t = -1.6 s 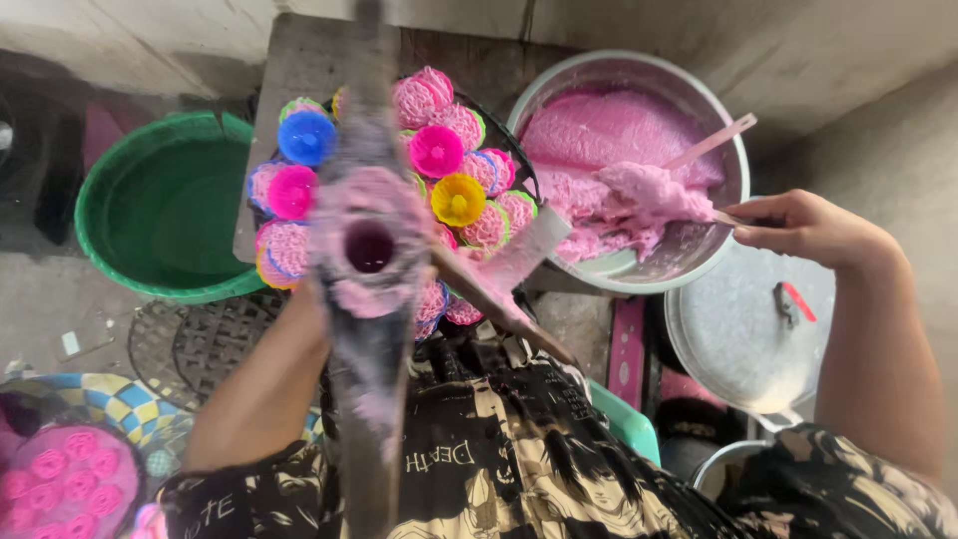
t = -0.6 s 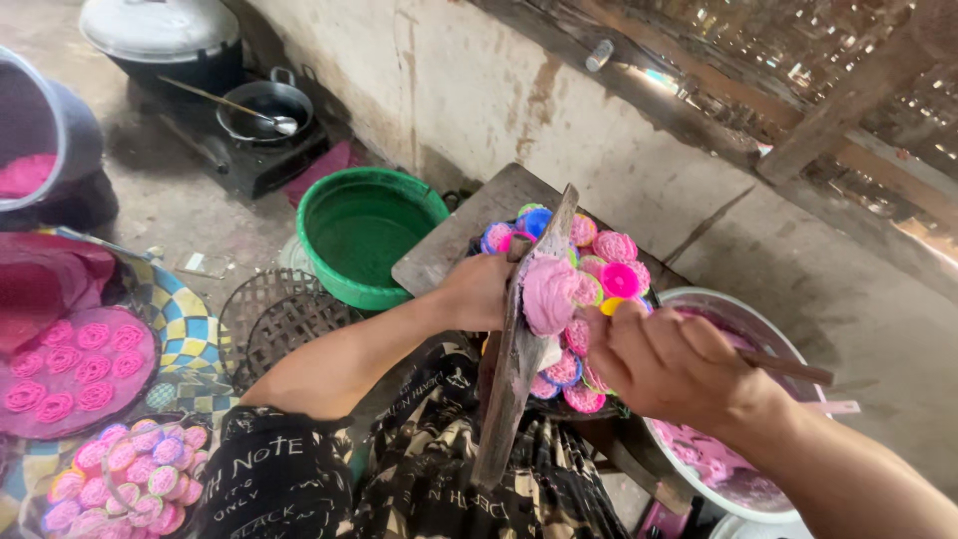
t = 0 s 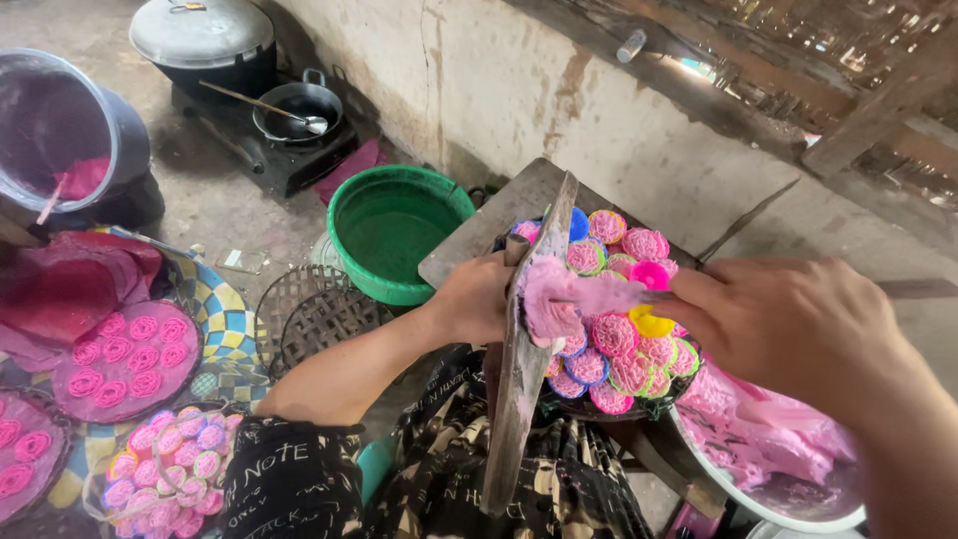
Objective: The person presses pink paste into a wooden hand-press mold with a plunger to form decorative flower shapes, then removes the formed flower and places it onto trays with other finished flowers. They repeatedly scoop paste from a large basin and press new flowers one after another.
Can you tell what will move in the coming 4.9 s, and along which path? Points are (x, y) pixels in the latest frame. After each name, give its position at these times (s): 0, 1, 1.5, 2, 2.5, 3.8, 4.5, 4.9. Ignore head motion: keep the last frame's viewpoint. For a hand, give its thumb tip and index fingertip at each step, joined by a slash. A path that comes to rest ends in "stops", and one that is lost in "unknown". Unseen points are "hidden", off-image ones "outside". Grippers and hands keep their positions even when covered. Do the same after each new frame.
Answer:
wooden press mold with metal tube: (531, 317) (486, 285) (492, 285) (453, 250) (469, 252) (411, 252) (282, 213) (364, 233)
wooden plunger with white rod: (516, 252) (516, 354) (464, 219) (486, 297) (506, 296) (466, 326) (406, 333) (437, 374)
wooden spatula: (704, 295) (686, 297) (692, 276) (610, 231) (538, 235) (549, 288) (643, 310) (526, 312)
left hand: (531, 316)/(529, 285) (497, 284)/(488, 241) (494, 285)/(492, 251) (459, 240)/(447, 215) (456, 237)/(451, 214) (438, 258)/(441, 233) (304, 258)/(317, 239) (367, 279)/(378, 266)
right hand: (671, 315)/(691, 292) (668, 312)/(692, 282) (574, 287)/(594, 267) (624, 256)/(640, 233) (562, 258)/(578, 245) (567, 304)/(574, 284) (664, 340)/(673, 320) (553, 331)/(562, 309)

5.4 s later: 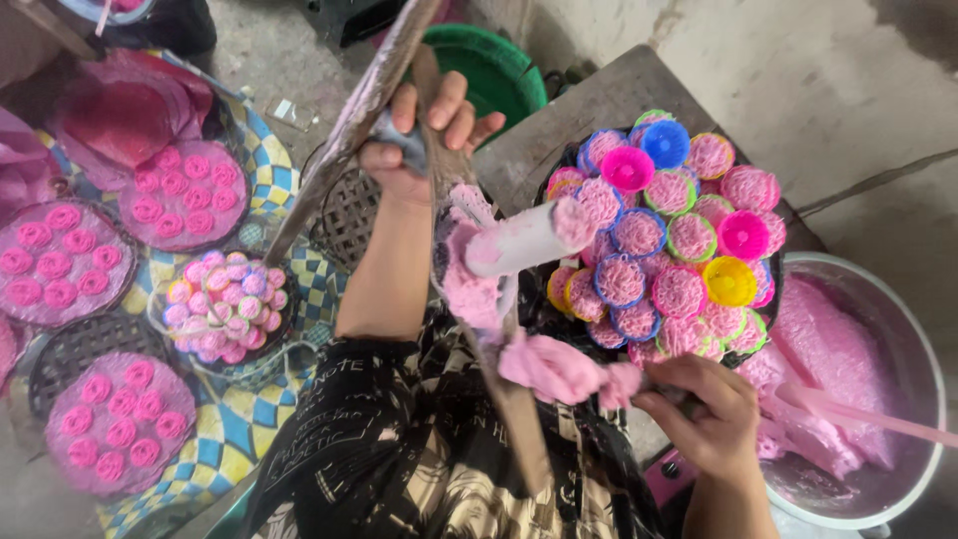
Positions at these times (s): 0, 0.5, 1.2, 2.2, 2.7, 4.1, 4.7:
wooden press mold with metal tube: (364, 120) (446, 202) (386, 212) (233, 212) (248, 206) (236, 130) (494, 118)
wooden plunger with white rod: (479, 266) (604, 190) (528, 128) (450, 172) (450, 167) (434, 135) (631, 220)
wooden spatula: (621, 385) (670, 275) (903, 410) (857, 437) (839, 448) hidden hidden
left hand: (395, 159)/(402, 134) (522, 167)/(523, 129) (442, 150)/(424, 105) (319, 181)/(278, 144) (320, 169)/(287, 133) (312, 131)/(286, 100) (523, 136)/(519, 41)
right hand: (646, 389)/(663, 368) (682, 308)/(694, 291) (879, 456)/(910, 456) (590, 324)/(590, 312) (819, 443)/(829, 429) (645, 169)/(665, 174) (717, 270)/(587, 246)

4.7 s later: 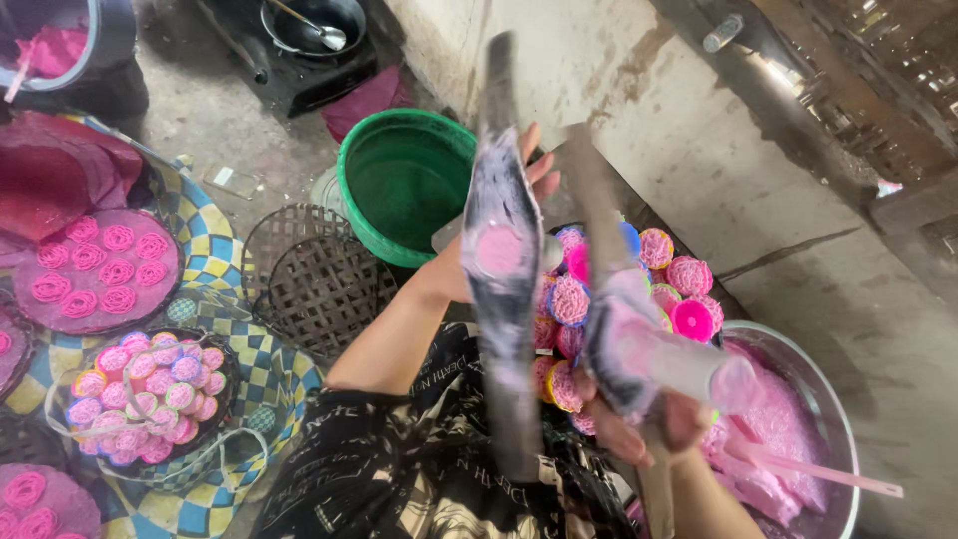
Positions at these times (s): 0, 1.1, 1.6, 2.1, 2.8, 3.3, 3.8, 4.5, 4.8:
wooden press mold with metal tube: (501, 252) (596, 270) (697, 329) (654, 264) (660, 263) (649, 261) (698, 239) (667, 237) (673, 248)
wooden plunger with white rod: (629, 341) (671, 273) (841, 303) (725, 245) (711, 246) (690, 249) (758, 232) (703, 226) (708, 240)
left hand: (528, 267)/(526, 189) (577, 306)/(570, 281) (759, 152)/(853, 67) (590, 84)/(641, 85) (582, 95)/(616, 102) (581, 92)/(606, 111) (677, 56)/(727, 86) (648, 65)/(664, 102) (637, 81)/(684, 93)
right hand: (713, 395)/(587, 363) (687, 394)/(649, 311) (863, 418)/(698, 377) (789, 322)/(699, 314) (770, 327)/(731, 322) (738, 330)/(705, 313) (814, 305)/(724, 289) (747, 295)/(713, 321) (748, 309)/(728, 333)

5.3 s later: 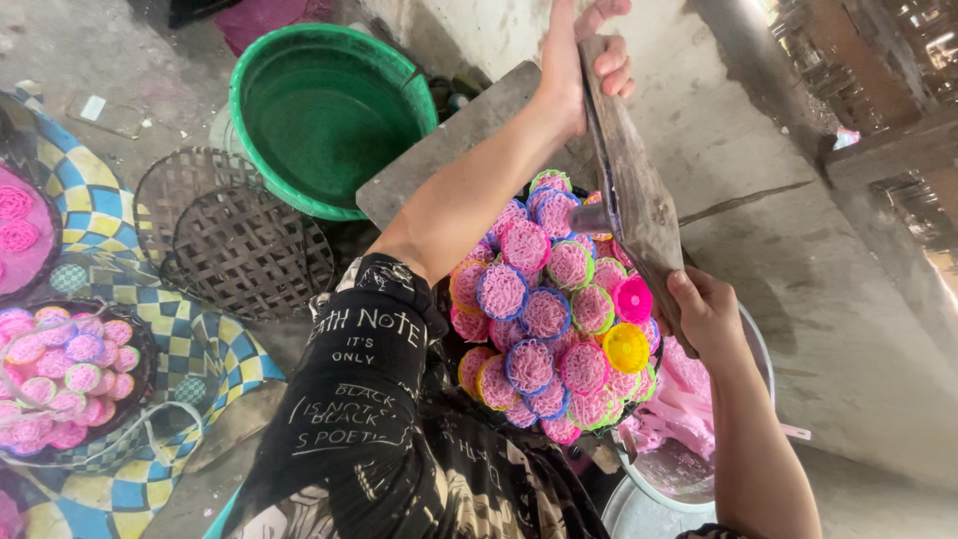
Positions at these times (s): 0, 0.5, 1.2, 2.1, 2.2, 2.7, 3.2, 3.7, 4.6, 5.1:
wooden press mold with metal tube: (606, 207) (572, 184) (745, 266) (494, 334) (528, 363) (311, 277) (314, 264) (366, 254) (737, 354) (673, 370)
wooden plunger with white rod: (641, 202) (608, 175) (806, 236) (809, 520) (787, 497) (492, 288) (432, 226) (446, 227) (759, 403) (662, 440)
wooden spatula: hidden hidden hidden hidden hidden (698, 418) (607, 444) (642, 465) (611, 439) (780, 498)
left hand: outside/(625, 12) outside/(578, 8) (712, 250)/(729, 230) (541, 384)/(565, 358) (559, 394)/(585, 372) (324, 284)/(350, 264) (364, 234)/(283, 217) (417, 221)/(380, 214) (747, 376)/(740, 337) (671, 394)/(691, 366)
right hand: (671, 272)/(655, 290) (633, 250)/(621, 255) (788, 310)/(772, 295) outside outside (693, 423)/(704, 411) (609, 450)/(610, 456) (651, 477)/(654, 480) (619, 450)/(619, 447) outside/(796, 528)

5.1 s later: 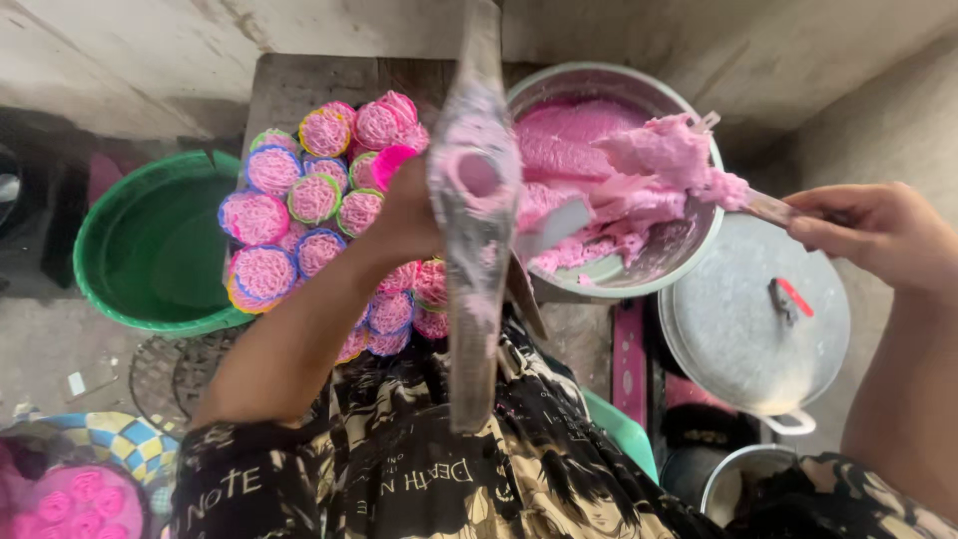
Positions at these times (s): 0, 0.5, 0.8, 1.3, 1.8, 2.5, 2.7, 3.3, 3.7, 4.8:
wooden press mold with metal tube: (476, 195) (535, 232) (565, 233) (562, 216) (565, 221) (577, 222) (555, 220) (557, 221) (564, 200) (496, 189)
wooden plunger with white rod: (527, 262) (507, 278) (518, 286) (525, 274) (521, 274) (530, 276) (513, 273) (513, 274) (531, 265) (518, 332)
wooden spatula: (741, 198) (707, 196) (736, 204) (729, 236) (727, 223) (738, 178) (721, 222) (703, 258) (610, 202) (577, 274)
left hand: (493, 217)/(491, 174) (530, 224)/(526, 198) (543, 231)/(527, 212) (541, 213)/(532, 188) (552, 220)/(542, 200) (554, 213)/(542, 195) (545, 217)/(539, 196) (532, 213)/(529, 192) (547, 193)/(538, 164) (488, 184)/(481, 165)
right hand: (793, 232)/(780, 210) (763, 215)/(753, 163) (670, 212)/(659, 168) (708, 242)/(715, 217) (732, 240)/(746, 193) (813, 199)/(848, 170) (770, 222)/(790, 187) (680, 253)/(679, 232) (641, 241)/(646, 220) (613, 271)/(621, 254)

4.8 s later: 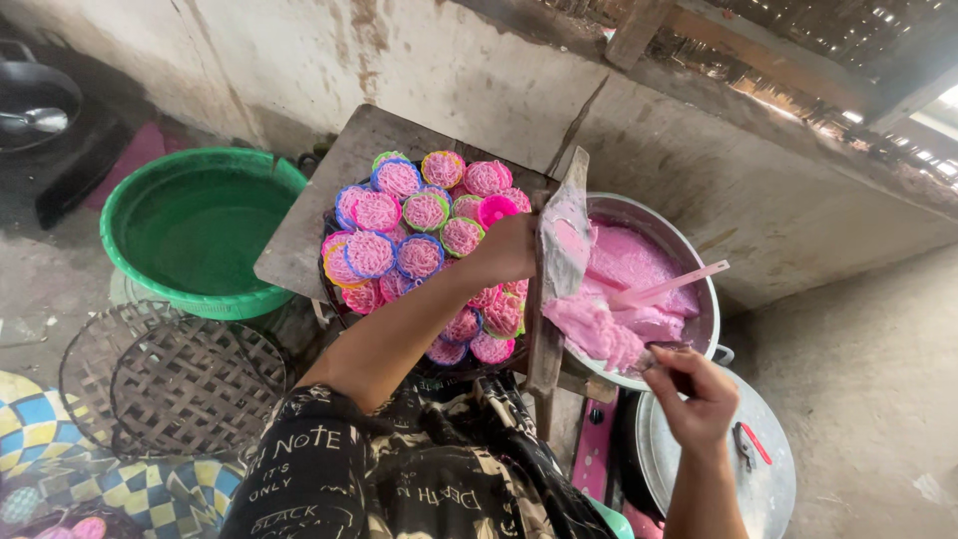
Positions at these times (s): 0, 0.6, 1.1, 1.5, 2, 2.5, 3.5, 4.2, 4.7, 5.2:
wooden press mold with metal tube: (560, 266) (522, 229) (522, 193) (515, 230) (543, 232) (566, 226) (547, 232) (540, 241) (552, 249) (556, 195)
wooden plunger with white rod: (542, 397) (541, 321) (616, 325) (674, 230) (614, 216) (666, 196) (592, 206) (577, 218) (586, 224) (592, 177)
wooden spatula: (629, 349) (686, 318) (650, 323) (611, 328) stops
left hand: (557, 260)/(552, 244) (541, 256)/(549, 225) (559, 247)/(590, 147) (515, 250)/(522, 223) (523, 267)/(520, 240) (534, 132)/(586, 59) (463, 80)/(496, 99) (463, 100)/(488, 123) (469, 102)/(493, 117) (490, 40)/(515, 61)
right hand: (657, 356)/(667, 344) (702, 354)/(708, 344) (668, 349)/(617, 292) (640, 289)/(725, 191) (563, 298)/(628, 202) (746, 318)/(602, 317) (664, 261)/(626, 284) (639, 279)/(624, 300) (653, 290)/(629, 317) (650, 220)/(619, 267)

